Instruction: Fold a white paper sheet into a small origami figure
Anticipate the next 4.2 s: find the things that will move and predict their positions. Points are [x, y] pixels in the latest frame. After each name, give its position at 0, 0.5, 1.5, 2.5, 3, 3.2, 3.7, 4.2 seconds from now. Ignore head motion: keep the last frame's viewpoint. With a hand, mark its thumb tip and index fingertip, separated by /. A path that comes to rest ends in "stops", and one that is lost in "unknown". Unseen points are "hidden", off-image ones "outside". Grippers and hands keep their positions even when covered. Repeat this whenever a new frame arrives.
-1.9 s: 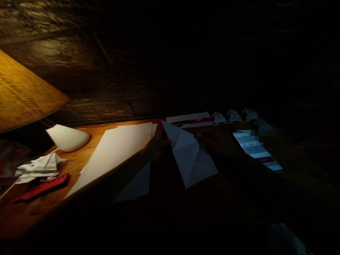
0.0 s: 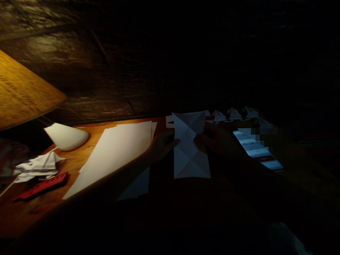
creased white origami paper: [190, 145] [191, 150] [193, 156] [193, 159] [194, 161] [194, 163] [193, 165] [193, 166]
left hand: [182, 141]/[182, 136] [181, 143]/[179, 144] [183, 146]/[183, 148] [184, 146]/[182, 140] [184, 147]/[182, 140] [185, 148]/[182, 145] [184, 149]/[184, 137] [188, 152]/[186, 146]
right hand: [198, 136]/[198, 137] [200, 138]/[199, 140] [196, 140]/[199, 140] [198, 144]/[201, 142] unknown

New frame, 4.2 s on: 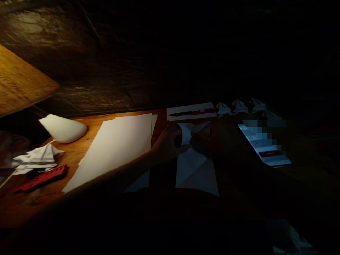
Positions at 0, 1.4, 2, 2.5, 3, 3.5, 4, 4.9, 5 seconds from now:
creased white origami paper: [195, 159] [199, 159] [200, 158] [191, 142] [200, 131] [184, 129] [189, 125] [191, 128] [192, 128]
left hand: [190, 145]/[188, 139] [191, 147]/[185, 147] [190, 148]/[184, 148] [184, 134]/[184, 130] [180, 128]/[177, 124] [188, 137]/[186, 129] [180, 125]/[177, 122] [185, 131]/[183, 122] [183, 131]/[183, 123]
right hand: [194, 134]/[205, 140] [204, 142]/[202, 138] [203, 141]/[201, 141] [200, 132]/[200, 128] [207, 119]/[208, 122] [195, 135]/[188, 133] unknown

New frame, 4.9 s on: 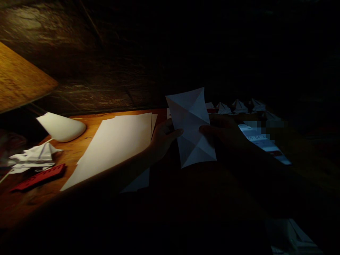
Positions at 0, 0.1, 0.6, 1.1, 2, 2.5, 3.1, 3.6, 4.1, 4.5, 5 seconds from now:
creased white origami paper: [192, 128] [192, 128] [196, 142] [194, 144] [194, 136] [194, 137] [194, 140] [194, 136] [195, 138] [196, 139] [199, 152]
left hand: [185, 131]/[184, 122] [183, 131]/[184, 123] [175, 133]/[181, 132] [186, 133]/[183, 124] [197, 132]/[197, 130] [198, 134]/[193, 137] [198, 133]/[193, 138] [187, 122]/[184, 123] [184, 118]/[183, 122] [184, 120]/[182, 125] [192, 131]/[186, 135]
right hand: [200, 129]/[199, 124] [201, 128]/[200, 124] [208, 127]/[202, 129] [197, 132]/[196, 125] [198, 132]/[200, 131] [198, 133]/[199, 133] [199, 132]/[201, 133] [204, 118]/[209, 124] [206, 116]/[213, 124] [206, 117]/[215, 124] [198, 130]/[203, 134]

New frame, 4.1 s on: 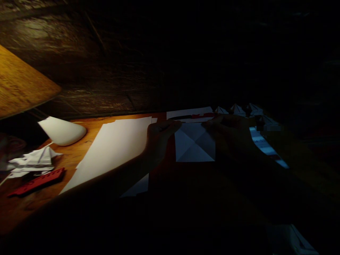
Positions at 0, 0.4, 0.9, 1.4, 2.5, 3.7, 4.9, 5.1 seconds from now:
creased white origami paper: [194, 142] [195, 143] [198, 156] [202, 160] [198, 155] [190, 152] [190, 140] [190, 140]
left hand: [183, 122]/[182, 126] [183, 124]/[181, 130] [191, 136]/[185, 139] [193, 137]/[187, 142] [176, 145]/[188, 134] [182, 141]/[180, 133] [182, 141]/[178, 141] [185, 144]/[181, 142]
right hand: [204, 121]/[211, 128] [204, 122]/[213, 128] [197, 135]/[202, 138] [195, 136]/[205, 141] [200, 137]/[200, 137] [202, 145]/[196, 143] [201, 141]/[200, 128] [201, 141]/[197, 132]

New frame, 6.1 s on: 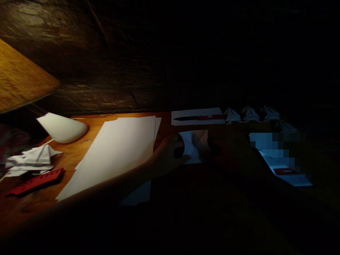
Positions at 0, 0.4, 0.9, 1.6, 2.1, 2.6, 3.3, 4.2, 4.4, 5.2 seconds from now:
left hand: [189, 157]/[186, 155] [189, 157]/[186, 155] [189, 157]/[185, 156] [188, 160]/[183, 159] [189, 161]/[183, 159] [189, 161]/[183, 160] [189, 175]/[190, 161] [184, 176]/[196, 163] stops
right hand: [203, 153]/[202, 150] [206, 152]/[205, 152] [205, 152]/[199, 152] [206, 151]/[204, 151] [201, 148]/[204, 148] [206, 153]/[202, 150] [209, 169]/[201, 159] [210, 164]/[203, 156] [210, 162]/[205, 158] [212, 162]/[200, 164]

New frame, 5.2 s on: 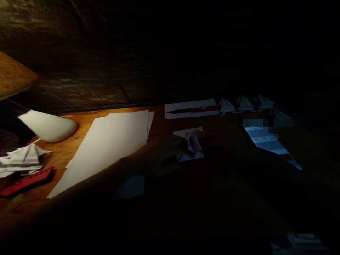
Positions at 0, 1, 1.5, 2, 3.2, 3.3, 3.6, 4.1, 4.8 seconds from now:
left hand: [179, 166]/[191, 156] [183, 158]/[188, 150] [183, 157]/[191, 142] [180, 155]/[193, 148] [182, 156]/[191, 152] [182, 156]/[192, 154] [182, 159]/[192, 153] [188, 159]/[192, 153] [191, 161]/[192, 154]
right hand: [207, 153]/[194, 156] [208, 152]/[197, 148] [204, 145]/[191, 140] [200, 152]/[193, 148] [198, 151]/[192, 145] [198, 151]/[192, 146] [200, 152]/[193, 148] [199, 152]/[190, 145] [202, 155]/[192, 149]

